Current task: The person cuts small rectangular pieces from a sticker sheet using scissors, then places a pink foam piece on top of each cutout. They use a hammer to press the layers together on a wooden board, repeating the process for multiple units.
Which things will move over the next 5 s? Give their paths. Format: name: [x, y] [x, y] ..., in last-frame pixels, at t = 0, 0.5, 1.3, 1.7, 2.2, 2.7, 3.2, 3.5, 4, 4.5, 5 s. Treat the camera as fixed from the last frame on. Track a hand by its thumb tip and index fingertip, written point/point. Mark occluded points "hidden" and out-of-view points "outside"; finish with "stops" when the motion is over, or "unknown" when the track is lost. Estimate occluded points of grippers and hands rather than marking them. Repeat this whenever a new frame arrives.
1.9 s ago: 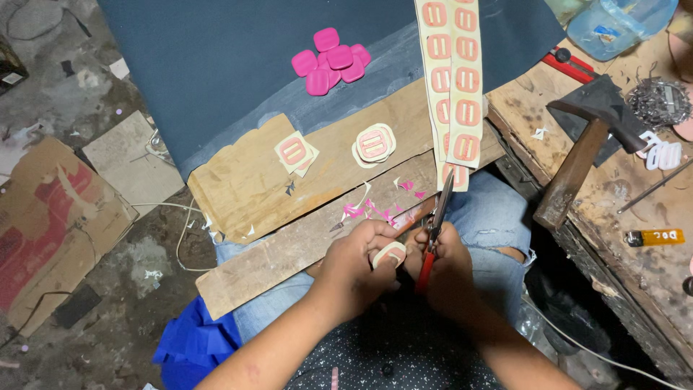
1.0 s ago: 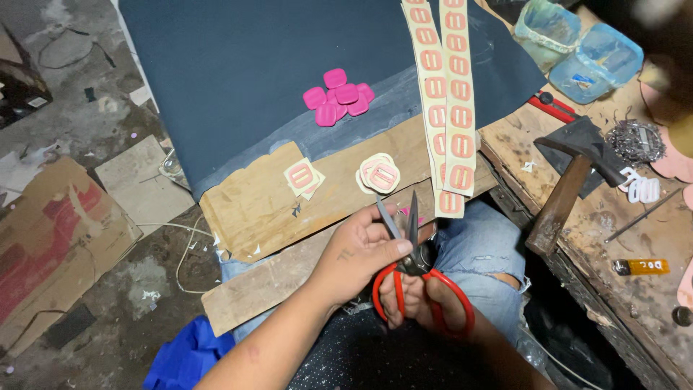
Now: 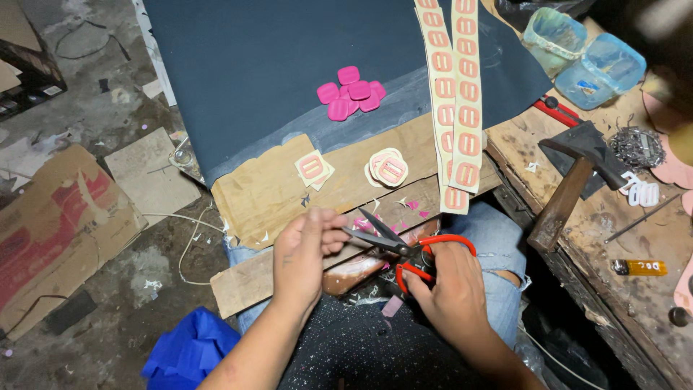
red-handled scissors: [409, 251] [374, 245] [412, 255] [405, 259] [399, 262] [401, 259] [404, 262] [405, 266] [425, 245] [404, 260] [399, 263]
cream and pink sticker cutout: [311, 167] [311, 167] [315, 166] [310, 172] [369, 225] [375, 229] [368, 227] [364, 228] [386, 280] [374, 239] [373, 239]
left hand: [322, 214]/[340, 219] [359, 236]/[362, 242] [316, 171]/[302, 148] [319, 176]/[309, 172] [369, 220]/[365, 211] [373, 224]/[369, 218] [372, 223]/[362, 207] [369, 226]/[358, 205] [392, 284]/[392, 251] [374, 240]/[386, 237] [375, 239]/[387, 234]
right hand: [409, 275]/[428, 245] [415, 288]/[422, 271] [445, 271]/[397, 279] [417, 279]/[393, 275] [401, 283]/[386, 267] [401, 285]/[388, 267] [409, 291]/[396, 279] [408, 295]/[398, 286] [410, 284]/[406, 265] [402, 285]/[388, 267] [393, 288]/[387, 272]

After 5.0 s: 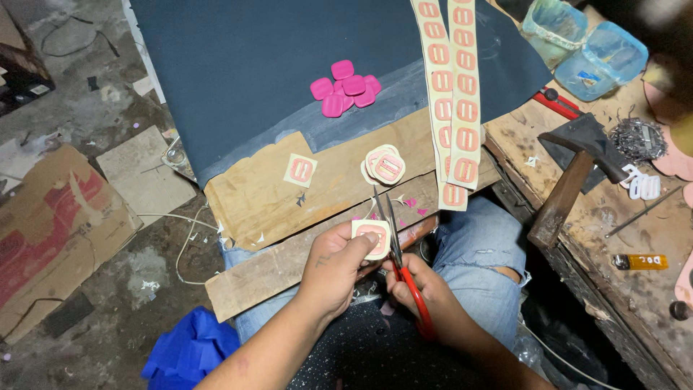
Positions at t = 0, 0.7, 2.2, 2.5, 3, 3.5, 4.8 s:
red-handled scissors: [397, 260] [399, 271] [395, 262] [396, 268] [394, 268] [396, 266] [412, 250]
cream and pink sticker cutout: [370, 238] [361, 242] [367, 239] [360, 240] [361, 238] [364, 240] [366, 259]
left hand: [372, 237]/[385, 232] [362, 244]/[376, 244] [366, 237]/[380, 238] [362, 240]/[375, 240] [364, 237]/[375, 238] [366, 239]/[379, 238] [370, 262]/[378, 250]
right hand: [392, 286]/[385, 269] [400, 300]/[395, 287] [398, 286]/[386, 275] [397, 293]/[391, 283] [394, 296]/[387, 278] [396, 296]/[387, 276] [397, 290]/[399, 265]

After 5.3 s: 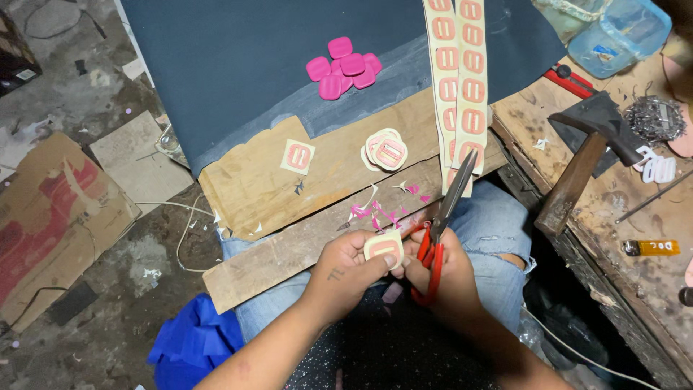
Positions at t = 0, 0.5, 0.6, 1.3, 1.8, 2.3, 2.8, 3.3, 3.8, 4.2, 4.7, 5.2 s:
red-handled scissors: [437, 227] [397, 251] [392, 253] [397, 256] [409, 258] [430, 248] [409, 262] [417, 258] [431, 236] [445, 212] [398, 245] [399, 243]
cream and pink sticker cutout: [383, 249] [363, 231] [363, 232] [362, 236] [364, 233] [386, 150] stops
cream and pink sticker cutout: [298, 156] [298, 156] [298, 156] [298, 156] [298, 156] [298, 156] [298, 156] [298, 157] [352, 198] [391, 242] [371, 218] [369, 221]
left hand: [392, 257]/[397, 249] [367, 233]/[378, 225] [368, 234]/[377, 228] [367, 236]/[378, 231] [370, 235]/[377, 223] [378, 152]/[363, 117] [382, 193]/[379, 175] [306, 167]/[280, 146] [348, 194]/[344, 185] [386, 235]/[386, 226] [374, 214]/[371, 203] [373, 218]/[372, 206]
right hand: [401, 262]/[407, 238] [392, 285]/[386, 261] [390, 288]/[383, 263] [400, 289]/[390, 270] [416, 291]/[409, 277] [435, 271]/[412, 262] [449, 276]/[392, 282] [447, 276]/[404, 280] [411, 275]/[408, 244] [411, 254]/[414, 228] [398, 273]/[385, 252] [400, 271]/[386, 255]

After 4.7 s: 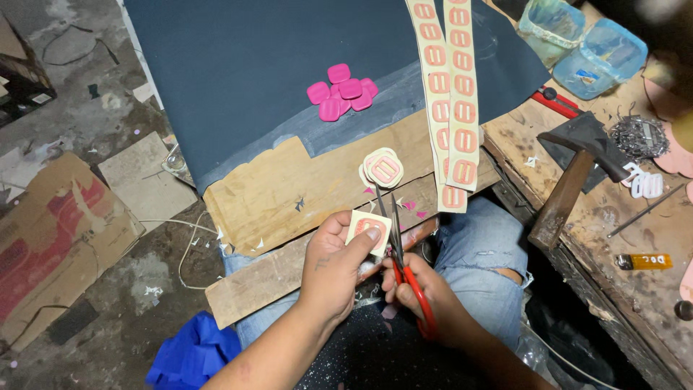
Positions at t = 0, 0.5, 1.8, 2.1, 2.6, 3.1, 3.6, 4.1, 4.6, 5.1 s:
red-handled scissors: [397, 260] [398, 259] [396, 266] [396, 264] [399, 271] [402, 281] [426, 237] [391, 266] [396, 269] [398, 272]
cream and pink sticker cutout: [368, 233] [367, 236] [365, 246] [365, 244] [361, 246] [354, 254] [382, 271] [362, 244] [357, 244] [355, 242]
left hand: [372, 229]/[369, 219] [371, 233]/[370, 222] [373, 249]/[378, 239] [371, 247]/[380, 237] [367, 253]/[380, 241] [357, 264]/[375, 260] [387, 276]/[388, 270] [367, 243]/[377, 237] [365, 242]/[376, 242] [362, 246]/[372, 241]
right hand: [397, 289]/[384, 267] [399, 286]/[386, 271] [399, 299]/[387, 276] [395, 296]/[388, 276] [402, 304]/[392, 286] [413, 315]/[401, 301] [402, 279]/[404, 260] [391, 295]/[382, 278] [401, 303]/[391, 288] [402, 303]/[392, 287]

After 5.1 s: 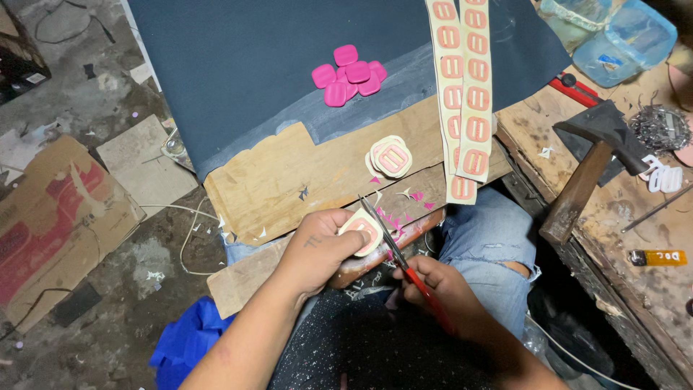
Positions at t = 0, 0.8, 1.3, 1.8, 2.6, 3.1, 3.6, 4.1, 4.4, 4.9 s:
red-handled scissors: [402, 262] [398, 260] [403, 265] [410, 275] [413, 278] [413, 278] [415, 279] [531, 123] [518, 106] [521, 108]
cream and pink sticker cutout: [361, 233] [367, 240] [364, 245] [359, 254] [358, 255] [360, 256] [358, 254] [332, 259] [317, 257] [378, 246]
left hand: [367, 236]/[377, 232] [369, 242]/[377, 231] [366, 246]/[380, 240] [363, 256]/[373, 260] [363, 258]/[371, 262] [364, 260]/[374, 259] [360, 258]/[373, 259] [333, 259]/[337, 250] [315, 259]/[319, 251] [361, 269]/[373, 240]
right hand: [405, 293]/[396, 278] [400, 292]/[393, 273] [409, 297]/[398, 282] [426, 295]/[415, 294] [423, 312]/[415, 298] [426, 301]/[413, 294] [430, 300]/[419, 294] [518, 144]/[555, 140] [503, 117]/[532, 111] [391, 236]/[384, 229]

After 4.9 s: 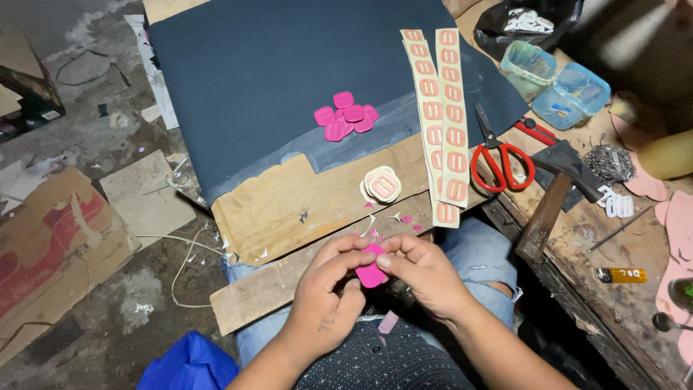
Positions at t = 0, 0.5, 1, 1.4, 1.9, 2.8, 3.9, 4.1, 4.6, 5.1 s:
cream and pink sticker cutout: [371, 266] [368, 277] [370, 276] [370, 277] [369, 275] [372, 276] [374, 275] [373, 269] [300, 257] [201, 281]
left hand: [356, 287]/[367, 258] [367, 274]/[373, 271] [377, 280]/[378, 272] [378, 282]/[376, 272] [373, 278]/[376, 271] [374, 281]/[378, 274] [369, 275]/[351, 252] [365, 270]/[364, 261] [297, 257]/[301, 249] [203, 284]/[202, 277]
right hand: [383, 258]/[377, 252] [390, 272]/[384, 270] [394, 270]/[392, 261] [394, 272]/[389, 271] [392, 268]/[386, 267] [393, 270]/[388, 268] [396, 267]/[391, 269] [379, 285]/[381, 278] [509, 246]/[556, 215] [549, 227]/[559, 210]

